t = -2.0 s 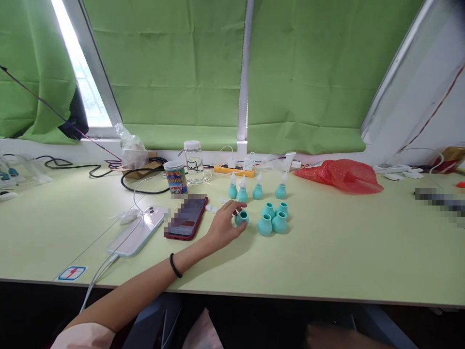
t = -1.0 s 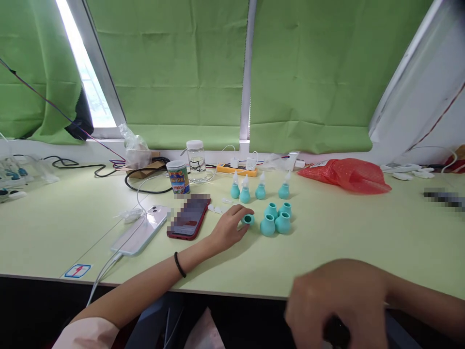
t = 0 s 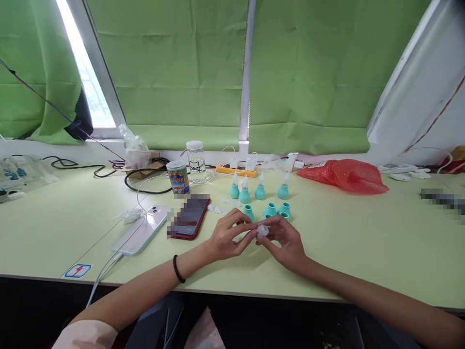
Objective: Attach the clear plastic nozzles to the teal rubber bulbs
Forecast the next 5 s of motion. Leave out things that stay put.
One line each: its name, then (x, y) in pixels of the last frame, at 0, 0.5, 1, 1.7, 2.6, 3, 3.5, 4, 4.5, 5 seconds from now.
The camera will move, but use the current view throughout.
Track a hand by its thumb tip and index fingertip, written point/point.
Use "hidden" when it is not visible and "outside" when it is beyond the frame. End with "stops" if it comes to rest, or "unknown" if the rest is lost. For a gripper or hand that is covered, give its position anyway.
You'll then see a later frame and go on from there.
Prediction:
left hand: (253, 235)/(259, 228) (252, 229)/(257, 228) (255, 231)/(256, 229) (255, 233)/(258, 232) (260, 233)/(257, 228) (253, 223)/(254, 225) (232, 211)/(233, 211) (231, 217)/(233, 215) (241, 247)/(233, 226) (235, 227)/(232, 218)
right hand: (259, 239)/(263, 227) (263, 234)/(263, 222) (264, 234)/(266, 223) (263, 235)/(267, 227) (261, 235)/(267, 225) (260, 229)/(267, 223) (252, 237)/(245, 237) (245, 230)/(244, 230) (262, 187)/(261, 173) (253, 185)/(261, 185)

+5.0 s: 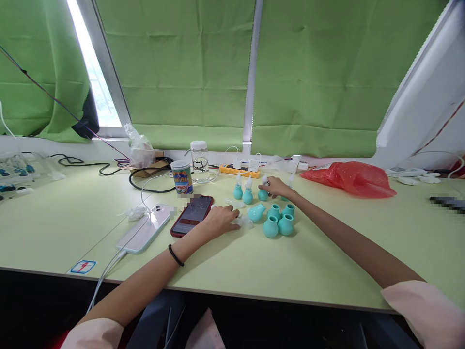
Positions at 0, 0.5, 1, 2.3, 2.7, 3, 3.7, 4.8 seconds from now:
teal rubber bulb: (263, 195) (272, 202) (265, 252) (269, 251) (266, 244) (267, 243) (264, 236) (263, 242)
clear plastic nozzle: (264, 181) (285, 187) (250, 238) (261, 228) (260, 222) (263, 219) (262, 221) (257, 222)
left hand: (239, 227)/(236, 219) (241, 210)/(241, 213) (257, 224)/(242, 237) (257, 233)/(267, 225) (255, 226)/(257, 225) (254, 223)/(258, 218) (254, 224)/(257, 226) (239, 208)/(242, 207)
right hand: (258, 186)/(265, 186) (270, 195)/(268, 196) (247, 243)/(261, 250) (259, 250)/(252, 238) (260, 241)/(258, 228) (261, 240)/(260, 228) (260, 241)/(259, 228) (253, 240)/(253, 235)

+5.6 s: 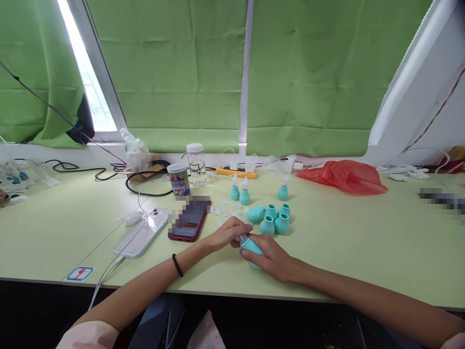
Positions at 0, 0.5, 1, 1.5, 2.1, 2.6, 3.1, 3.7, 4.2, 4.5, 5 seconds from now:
teal rubber bulb: (252, 250) (267, 237) (260, 190) (255, 197) stops
teal rubber bulb: (283, 194) (283, 194) (283, 194) (283, 194) (290, 179) (263, 236) (258, 249) (261, 233) (261, 232) stops
clear plastic nozzle: (242, 238) (241, 225) (247, 222) hidden hidden hidden hidden hidden hidden hidden hidden
clear plastic nozzle: (286, 180) (286, 180) (286, 180) (286, 180) (291, 160) (247, 230) (244, 245) (251, 216) stops
left hand: (253, 228)/(238, 239) (251, 225)/(243, 225) (244, 227)/(247, 218) (244, 227)/(247, 216) (246, 219)/(246, 211) (246, 213)/(238, 235) (239, 208)/(236, 204) (246, 220)/(243, 223) (249, 218)/(249, 222) stops
right hand: (243, 252)/(247, 257) (260, 242)/(258, 242) (258, 188)/(260, 188) (271, 182)/(274, 168) (287, 174)/(287, 171) (249, 237)/(248, 230) (250, 253)/(244, 242) (254, 224)/(255, 220) (255, 224)/(257, 218) (253, 226)/(258, 217) (253, 228)/(258, 220)

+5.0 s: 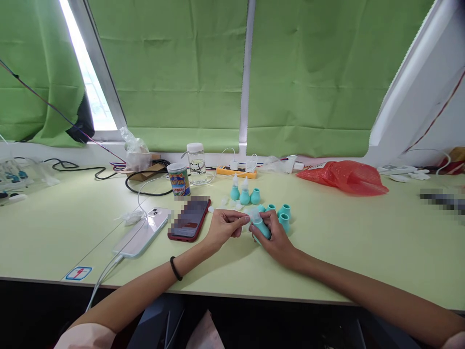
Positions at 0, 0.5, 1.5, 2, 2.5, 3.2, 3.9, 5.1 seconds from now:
teal rubber bulb: (260, 208) (260, 208) (260, 208) (260, 208) (260, 208) (260, 208) (260, 208) (251, 201)
teal rubber bulb: (262, 230) (261, 236) (266, 240) (263, 247) (260, 238) (260, 243) (288, 190) hidden
clear plastic nozzle: (254, 216) (252, 217) (251, 222) (251, 234) (244, 232) (239, 225) (236, 246) hidden
left hand: (251, 219)/(251, 221) (248, 219)/(244, 223) (239, 207)/(231, 214) (236, 207)/(234, 210) (253, 224)/(243, 239) (247, 217)/(233, 233) (241, 266)/(238, 253) (245, 225)/(240, 221)
right hand: (253, 229)/(258, 220) (255, 226)/(259, 223) (257, 225)/(257, 223) (251, 238)/(252, 231) (249, 238)/(253, 230) (249, 245)/(250, 248) (285, 187)/(287, 184) (249, 198)/(255, 201)

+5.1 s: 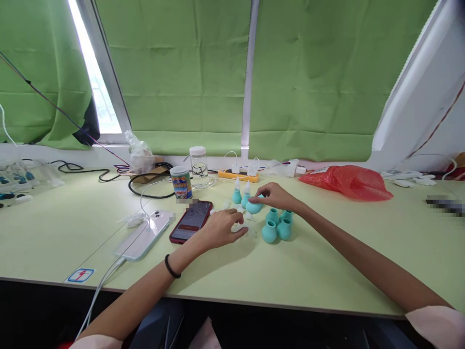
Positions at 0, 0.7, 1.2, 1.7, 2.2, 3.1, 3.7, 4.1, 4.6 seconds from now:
teal rubber bulb: (254, 206) (265, 227) (265, 215) (259, 208) stops
teal bulb with nozzle: (246, 199) (246, 199) (246, 199) (246, 199) (246, 199) (246, 199) (246, 199) (244, 192) (278, 217)
left hand: (247, 230)/(243, 225) (253, 233)/(258, 228) (249, 230)/(253, 227) (249, 226)/(254, 226) (251, 227)/(253, 226) (241, 209)/(245, 207) (254, 186)/(247, 175) (247, 177)/(240, 186) (279, 203)/(268, 207)
right hand: (252, 202)/(257, 205) (263, 212)/(269, 225) (264, 203)/(269, 214) (251, 206)/(260, 204) (261, 223)/(257, 216) unknown

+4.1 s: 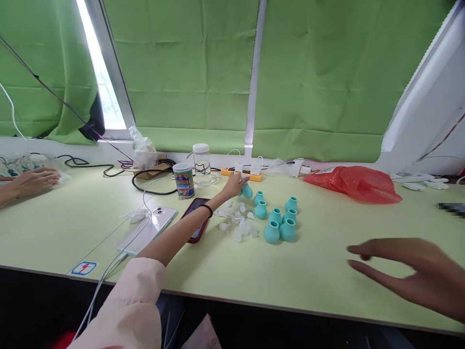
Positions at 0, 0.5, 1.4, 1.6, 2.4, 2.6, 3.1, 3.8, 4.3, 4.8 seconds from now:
teal bulb with nozzle: (247, 191) (283, 218) (283, 222) (282, 224) (289, 237) (285, 243) (287, 237) (291, 225) (283, 230) (280, 237)
teal bulb with nozzle: (239, 191) (237, 196) (228, 213) (223, 218) (241, 241) (241, 250) (245, 250) (245, 247) (224, 231) (239, 246)
left hand: (250, 176)/(243, 185) (283, 203)/(272, 207) (250, 190)/(240, 198) (239, 202)/(234, 200) (267, 219)/(269, 219) (267, 227)/(268, 226) (271, 219)/(270, 223) (258, 214)/(258, 219) (238, 207)/(237, 210) (270, 214)/(253, 226)
right hand: (344, 263)/(335, 248) (276, 219)/(273, 207) (275, 225)/(272, 219) (274, 225)/(272, 221) (278, 235)/(275, 230) (278, 235)/(275, 239) (280, 226)/(277, 234) (278, 219)/(281, 216) (270, 229)/(273, 225) (266, 238)/(265, 232)

